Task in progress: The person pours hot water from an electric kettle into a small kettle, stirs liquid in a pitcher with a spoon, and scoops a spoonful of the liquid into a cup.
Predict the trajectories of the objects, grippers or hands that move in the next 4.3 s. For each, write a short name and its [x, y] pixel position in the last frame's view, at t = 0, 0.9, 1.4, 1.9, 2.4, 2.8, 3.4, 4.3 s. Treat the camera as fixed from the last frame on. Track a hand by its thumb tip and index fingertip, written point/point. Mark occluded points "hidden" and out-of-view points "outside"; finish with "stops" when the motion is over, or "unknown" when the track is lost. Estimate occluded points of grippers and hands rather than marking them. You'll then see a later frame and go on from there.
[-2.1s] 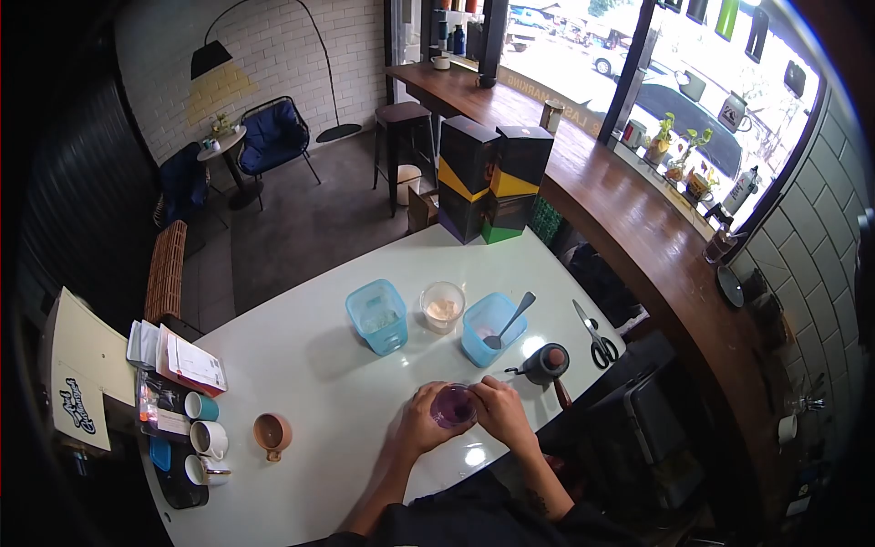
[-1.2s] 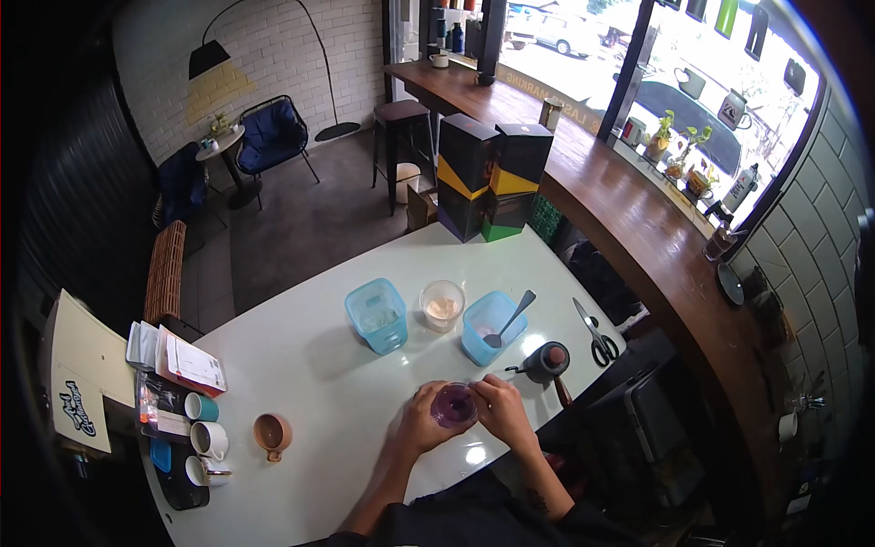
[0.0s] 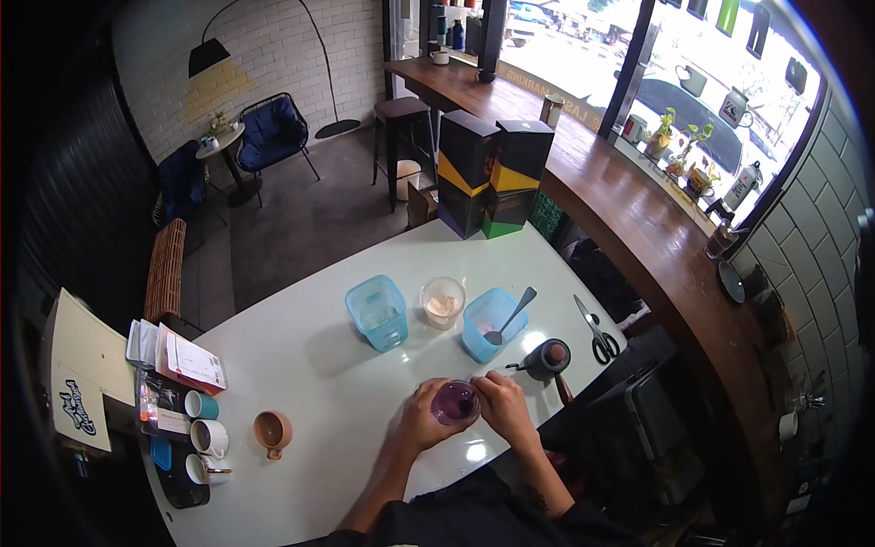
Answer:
metal spoon: [468, 391] [477, 394] [483, 393] [484, 391] [487, 391] [490, 386] [498, 373] [425, 386]
right hand: [472, 391]/[472, 385] [488, 391]/[486, 386] [498, 388]/[497, 384] [503, 385]/[501, 383] [505, 383]/[502, 382] [517, 376]/[511, 378] [537, 366]/[524, 368] [462, 368]/[452, 373]

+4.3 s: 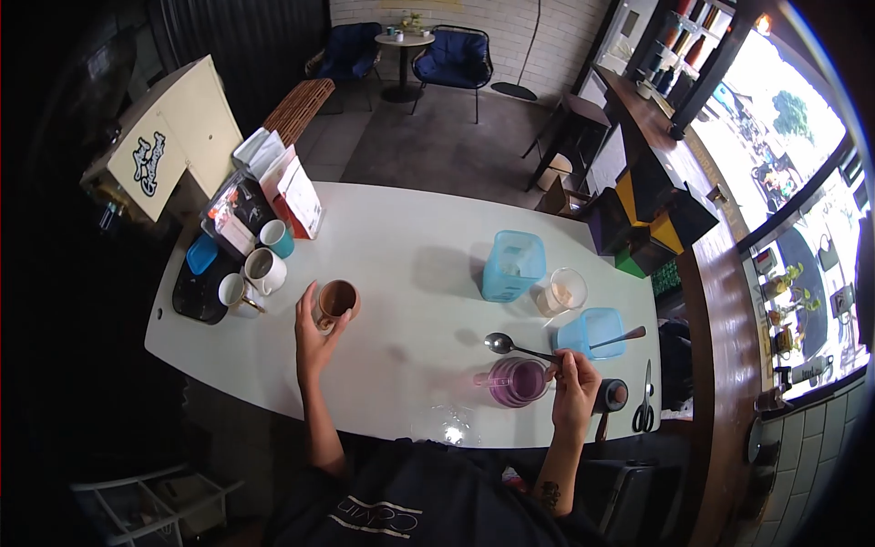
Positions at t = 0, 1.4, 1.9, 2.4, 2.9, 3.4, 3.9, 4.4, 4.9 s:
metal spoon: [525, 350] [560, 359] [540, 348] [554, 354] [577, 392] [604, 403] [613, 410] stops
brown ceramic cup: [336, 301] [504, 324] [499, 333] stops
left hand: [348, 314]/[313, 282] [513, 342]/[510, 305] [509, 355]/[502, 310] [506, 358]/[498, 314] [502, 343]/[496, 305] [481, 387]/[481, 380] [489, 387]/[483, 379] [492, 385]/[483, 378] [499, 407]/[489, 403]
right hand: [567, 355]/[553, 354] [583, 374]/[575, 367] [557, 357]/[553, 352] [584, 363]/[573, 361] [606, 397]/[594, 400] [625, 427]/[616, 419] [626, 432]/[620, 424] [618, 429]/[625, 420] [619, 439]/[622, 440]

